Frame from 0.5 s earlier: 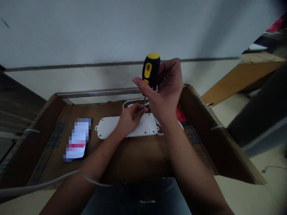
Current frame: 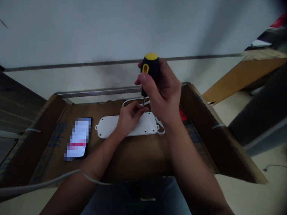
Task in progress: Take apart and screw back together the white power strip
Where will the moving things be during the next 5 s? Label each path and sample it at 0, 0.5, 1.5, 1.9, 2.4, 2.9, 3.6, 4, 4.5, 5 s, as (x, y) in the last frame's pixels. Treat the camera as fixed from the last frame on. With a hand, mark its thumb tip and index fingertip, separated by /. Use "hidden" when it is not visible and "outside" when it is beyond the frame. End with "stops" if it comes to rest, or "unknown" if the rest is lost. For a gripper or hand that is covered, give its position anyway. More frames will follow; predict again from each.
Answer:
black and yellow screwdriver: (148, 81) (146, 81) (139, 81) (149, 81) (145, 84) (144, 82) (145, 84) (151, 80) (153, 80) (160, 78)
white power strip: (127, 125) (127, 125) (127, 126) (127, 126) (127, 126) (126, 126) (126, 126) (126, 125) (130, 125) (134, 126)
left hand: (147, 108)/(141, 112) (146, 108)/(143, 111) (156, 133)/(147, 109) (157, 131)/(147, 114) (156, 129)/(147, 114) (156, 127)/(147, 114) (146, 118)/(148, 106) (142, 138)/(142, 111) (148, 137)/(145, 110) (151, 138)/(146, 108)
right hand: (139, 75)/(139, 66) (147, 61)/(147, 54) (120, 56)/(139, 66) (133, 47)/(152, 65) (132, 65)/(144, 78) (126, 55)/(143, 70) (127, 63)/(141, 74) (135, 51)/(146, 65) (140, 48)/(146, 62) (144, 56)/(153, 66)

